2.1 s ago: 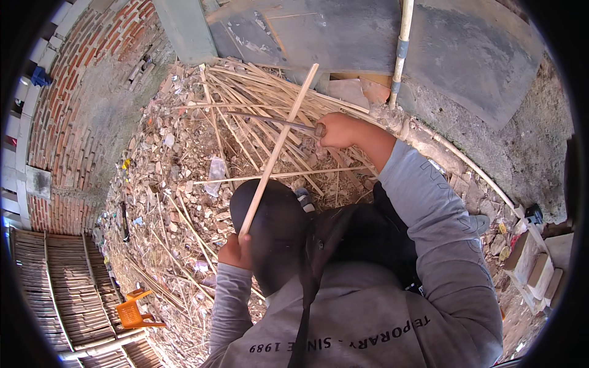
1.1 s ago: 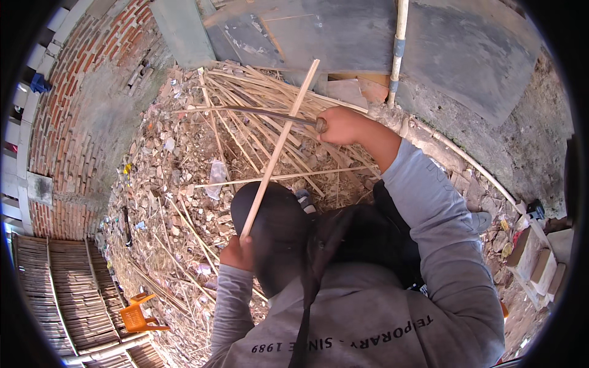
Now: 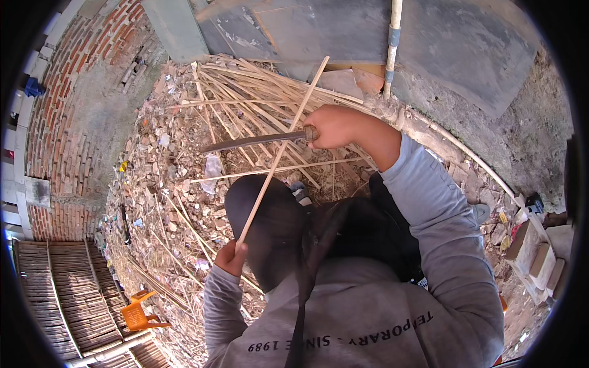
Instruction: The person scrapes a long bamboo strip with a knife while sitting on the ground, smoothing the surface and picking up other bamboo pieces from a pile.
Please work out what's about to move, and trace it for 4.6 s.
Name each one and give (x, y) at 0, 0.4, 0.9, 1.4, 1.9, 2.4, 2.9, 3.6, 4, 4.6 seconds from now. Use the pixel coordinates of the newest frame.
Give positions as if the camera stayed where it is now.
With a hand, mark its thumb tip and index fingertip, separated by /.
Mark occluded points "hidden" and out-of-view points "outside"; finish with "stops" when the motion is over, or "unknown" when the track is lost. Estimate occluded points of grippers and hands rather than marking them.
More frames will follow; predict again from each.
long bamboo strip: (283, 150) (281, 149) (274, 146) (282, 148) (280, 145) (282, 148) (286, 152) (279, 146) (277, 145) (268, 141)
long machete-style knife: (269, 138) (267, 151) (265, 159) (264, 158) (271, 124) (278, 119) (277, 135) (285, 105) (293, 95) (270, 121)
left hand: (245, 243)/(244, 251) (244, 241)/(234, 244) (239, 242)/(233, 233) (243, 243)/(241, 225) (245, 242)/(241, 223) (243, 245)/(240, 221) (242, 243)/(241, 221) (242, 239)/(240, 221) (242, 238)/(239, 220) (239, 239)/(235, 225)
right hand: (313, 145)/(311, 131) (312, 155)/(306, 142) (309, 161)/(307, 150) (311, 158)/(310, 144) (317, 147)/(317, 136) (322, 142)/(323, 133) (321, 150)/(321, 134) (320, 137)/(322, 125) (327, 127)/(328, 112) (317, 136)/(317, 124)

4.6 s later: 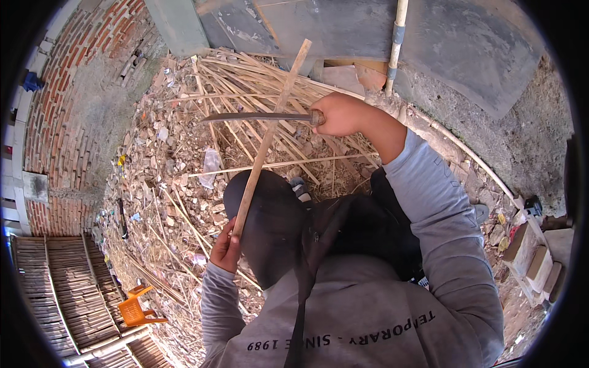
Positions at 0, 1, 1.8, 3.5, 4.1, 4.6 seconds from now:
long machete-style knife: (271, 116) (267, 139) (276, 112) (268, 122) (277, 96) (278, 102)
left hand: (238, 235)/(235, 220) (242, 236)/(240, 242) stops
right hand: (319, 132)/(319, 120) (311, 152)/(313, 141) (316, 140)/(317, 129) (314, 138)/(314, 129) (317, 126)/(318, 115) (315, 132)/(317, 120)

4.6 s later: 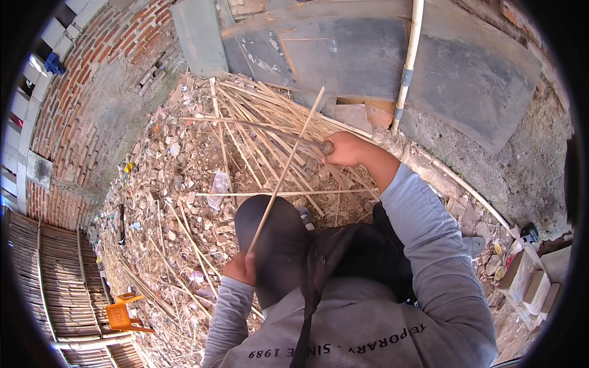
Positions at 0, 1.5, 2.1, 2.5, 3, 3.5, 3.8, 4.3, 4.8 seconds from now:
long bamboo strip: (286, 169) (283, 170) (285, 170) (284, 181) (283, 183) (286, 183) (286, 182) (280, 177) (286, 178)
long machete-style knife: (291, 135) (290, 140) (276, 163) (287, 146) (283, 158) (280, 170) (289, 147) (277, 174) (281, 159)
left hand: (250, 253)/(248, 261) (249, 252)/(246, 261) (250, 254)/(245, 264) (248, 266)/(243, 276) (248, 265)/(244, 274) stops
right hand: (322, 166)/(324, 155) (319, 167)/(322, 157) (317, 176)/(321, 166) (325, 169)/(327, 159) (324, 173)/(326, 162) (323, 177)/(325, 163) (324, 174)/(327, 164) (321, 178)/(320, 165) (323, 172)/(324, 160)

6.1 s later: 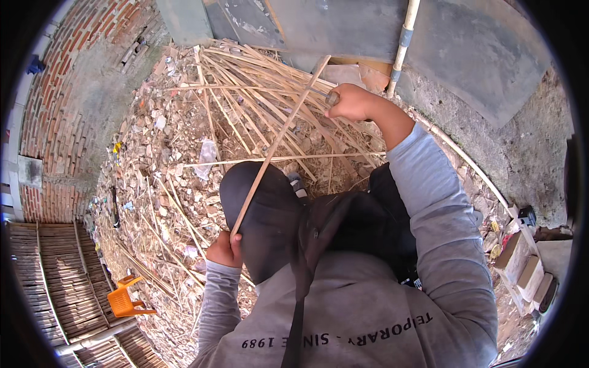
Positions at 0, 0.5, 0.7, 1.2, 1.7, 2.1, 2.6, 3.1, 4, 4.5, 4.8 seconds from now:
long bamboo strip: (277, 143) (279, 146) (280, 141) (271, 138) (272, 128) (85, 108) (146, 89) (236, 117) (286, 96) (293, 117) (255, 115)
long machete-style knife: (299, 86) (311, 82) (274, 128) (277, 106) (332, 38) (340, 55) (306, 69) (271, 58) (302, 32) (241, 117) (251, 182)
left hand: (239, 234)/(231, 241) (237, 234)/(230, 240) (237, 235)/(231, 242) (236, 234)/(232, 242) (231, 232)/(230, 238) (150, 168)/(160, 170) (143, 82)/(157, 75) (209, 119)/(228, 105) (230, 234)/(211, 221) (241, 248)/(237, 247) (241, 248)/(239, 250)
right hand: (327, 119)/(330, 108) (335, 113)/(338, 105) (325, 131)/(325, 120) (325, 119)/(325, 109) (353, 77)/(361, 72) (340, 79)/(348, 73) (311, 100)/(314, 96) (287, 115)/(277, 100) (297, 90)/(291, 90) (294, 128)/(298, 113) (301, 171)/(297, 158)

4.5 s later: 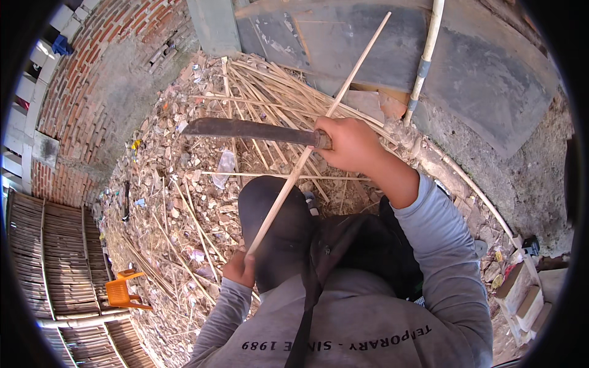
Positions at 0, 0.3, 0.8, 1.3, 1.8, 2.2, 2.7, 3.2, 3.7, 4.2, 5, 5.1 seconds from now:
long bamboo strip: (316, 138) (279, 131) (287, 139) (279, 140) (284, 141) (282, 139) (283, 140) (300, 146) (292, 145) (285, 142) stops
long machete-style knife: (269, 132) (271, 194) (275, 173) (265, 175) (269, 200) (269, 174) (268, 175) (334, 70) (276, 167) (289, 106) (273, 155) (278, 143)
right hand: (317, 148)/(322, 135) (319, 189)/(316, 177) (318, 179)/(318, 172) (314, 175)/(311, 169) (315, 183)/(311, 178) (319, 175)/(314, 165) (317, 174)/(314, 168) (353, 111)/(357, 100) (325, 172)/(320, 164) (332, 141)/(328, 131) (322, 168)/(319, 162) (324, 162)/(322, 158)

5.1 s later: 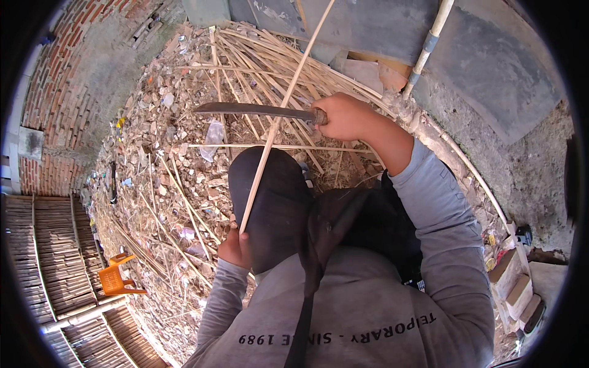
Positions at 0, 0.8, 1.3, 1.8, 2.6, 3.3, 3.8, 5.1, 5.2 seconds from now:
long bamboo strip: (280, 113) (280, 110) (287, 119) (289, 116) (309, 102) (312, 105) (311, 103) (296, 126) (284, 127)
long machete-style knife: (271, 110) (270, 113) (263, 158) (284, 93) (333, 24) (313, 40) (295, 49) (281, 110) (274, 125)
left hand: (244, 232)/(241, 238) (242, 232)/(240, 239) (243, 243)/(240, 250) (243, 245)/(239, 253) (237, 249)/(231, 250) (51, 68)/(66, 58) (224, 126)/(211, 114) (249, 219)/(243, 228) (248, 220)/(242, 230)
right hand: (322, 131)/(321, 127) (324, 130)/(318, 123) (322, 147)/(319, 141) (328, 121)/(327, 114) (331, 88)/(322, 78) (322, 101)/(312, 86) (318, 106)/(311, 90) (327, 136)/(323, 126) (326, 140)/(322, 129)

